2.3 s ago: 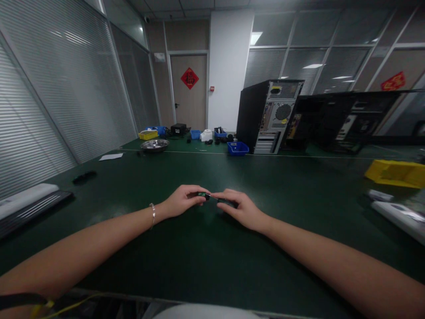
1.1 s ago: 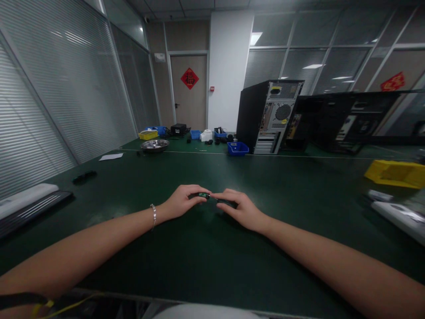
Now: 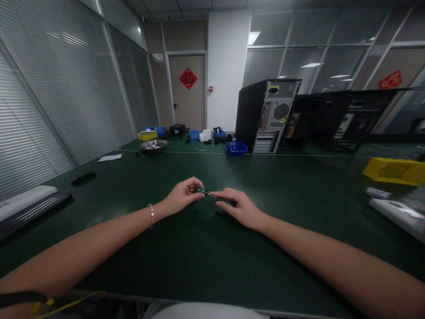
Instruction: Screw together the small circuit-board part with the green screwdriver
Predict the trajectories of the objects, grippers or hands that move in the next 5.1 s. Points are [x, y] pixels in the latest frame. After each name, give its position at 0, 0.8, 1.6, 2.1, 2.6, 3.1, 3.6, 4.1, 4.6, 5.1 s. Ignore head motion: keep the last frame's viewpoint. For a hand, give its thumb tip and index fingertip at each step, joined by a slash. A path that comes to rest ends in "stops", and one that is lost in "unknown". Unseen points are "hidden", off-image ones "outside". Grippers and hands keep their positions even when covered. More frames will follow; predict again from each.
small black and green circuit-board part: [201, 191] [201, 190] [205, 191] [205, 194] [205, 193] [206, 195] [199, 182] [205, 191] stops
left hand: [204, 196]/[204, 190] [202, 194]/[205, 188] [202, 191]/[208, 190] [201, 194]/[207, 193] [202, 192]/[209, 191] [204, 193]/[210, 193] [199, 184]/[200, 182] [206, 196]/[212, 188] [204, 195]/[212, 191] [203, 194]/[209, 188]

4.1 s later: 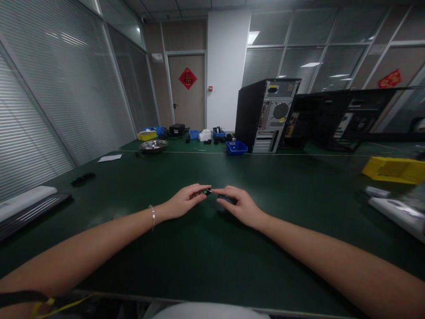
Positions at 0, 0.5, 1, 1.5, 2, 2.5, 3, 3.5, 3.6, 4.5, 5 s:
green screwdriver: [225, 198] [225, 198] [225, 198] [225, 198] [225, 198] [225, 200] [224, 198] [224, 198] [224, 198] [213, 201] [220, 192]
small black and green circuit-board part: [205, 191] [206, 193] [206, 192] [205, 192] [206, 193] [206, 194] [204, 192] [199, 198] [198, 198] [201, 196] [203, 194]
left hand: [205, 196]/[212, 188] [204, 196]/[212, 191] [203, 194]/[209, 188] [202, 195]/[209, 190] [203, 195]/[209, 190] [204, 195]/[210, 191] [204, 194]/[208, 190] [205, 205]/[209, 194] [205, 207]/[209, 195] [201, 203]/[207, 188] [201, 200]/[204, 191]
right hand: [219, 201]/[211, 190] [218, 202]/[210, 191] [220, 201]/[212, 192] [219, 201]/[211, 192] [219, 202]/[211, 192] [218, 203]/[210, 193] [219, 202]/[210, 192] [219, 201]/[211, 193] [219, 201]/[211, 193] [209, 209]/[205, 203] [213, 196]/[210, 196]

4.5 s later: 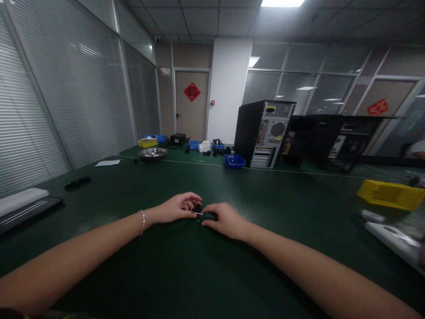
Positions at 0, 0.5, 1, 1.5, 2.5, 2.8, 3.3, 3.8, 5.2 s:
green screwdriver: [210, 216] [217, 207] [216, 208] [215, 208] [218, 204] [217, 205] stops
small black and green circuit-board part: [198, 210] [200, 208] [201, 211] [202, 213] [179, 182] [163, 174] [118, 168] hidden [197, 200]
left hand: [198, 218]/[204, 202] [198, 214]/[201, 204] [198, 216]/[204, 207] [199, 219]/[205, 209] [174, 183]/[178, 175] [160, 175]/[163, 171] [121, 168]/[123, 165] unknown
right hand: [205, 225]/[201, 218] [210, 211]/[207, 210] [208, 213]/[206, 211] [207, 214]/[205, 212] [210, 208]/[207, 205] [210, 209]/[207, 206] [210, 211]/[206, 207] [210, 210]/[206, 207] [210, 211]/[203, 200]

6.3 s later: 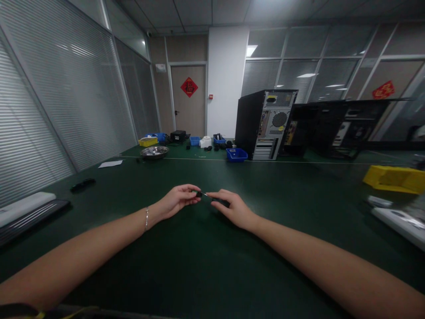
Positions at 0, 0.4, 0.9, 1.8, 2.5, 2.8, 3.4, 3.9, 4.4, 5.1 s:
left hand: [196, 195]/[199, 189] [195, 194]/[196, 188] [198, 198]/[203, 196] [197, 198]/[205, 195] [197, 197]/[205, 195] [197, 198]/[205, 197] [197, 197]/[204, 196] [197, 198]/[204, 197] [197, 194]/[198, 190] [198, 193]/[204, 191]

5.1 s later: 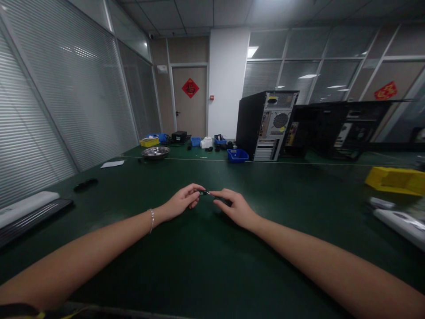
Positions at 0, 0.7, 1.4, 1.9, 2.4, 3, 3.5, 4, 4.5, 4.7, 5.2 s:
small black and green circuit-board part: [203, 192] [202, 197] [203, 196] [202, 196] [203, 196] [203, 195] [202, 195] [198, 190] [200, 210] [199, 207] [202, 197]
left hand: [200, 193]/[205, 191] [201, 195]/[206, 195] [200, 195]/[205, 192] [200, 193]/[203, 194] [199, 193]/[202, 193] [200, 194]/[203, 192] [200, 195]/[203, 192] [197, 188]/[200, 187] [203, 205]/[206, 203] [203, 213]/[204, 203] [202, 202]/[208, 194]

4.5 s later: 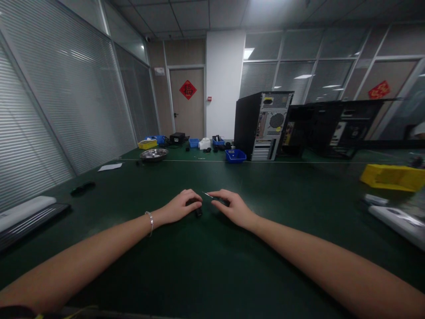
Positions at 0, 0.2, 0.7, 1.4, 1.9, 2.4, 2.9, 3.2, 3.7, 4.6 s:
small black and green circuit-board part: [198, 211] [197, 208] [199, 198] [200, 196] [199, 198] [199, 195] [197, 194] [194, 210] [197, 207] [201, 203]
left hand: [200, 205]/[203, 204] [200, 213]/[202, 203] [199, 203]/[206, 194] [199, 199]/[204, 192] [199, 198]/[203, 192] [199, 199]/[204, 194] [195, 193]/[199, 192] [197, 203]/[202, 206] [201, 215]/[202, 204] [203, 214]/[206, 198]

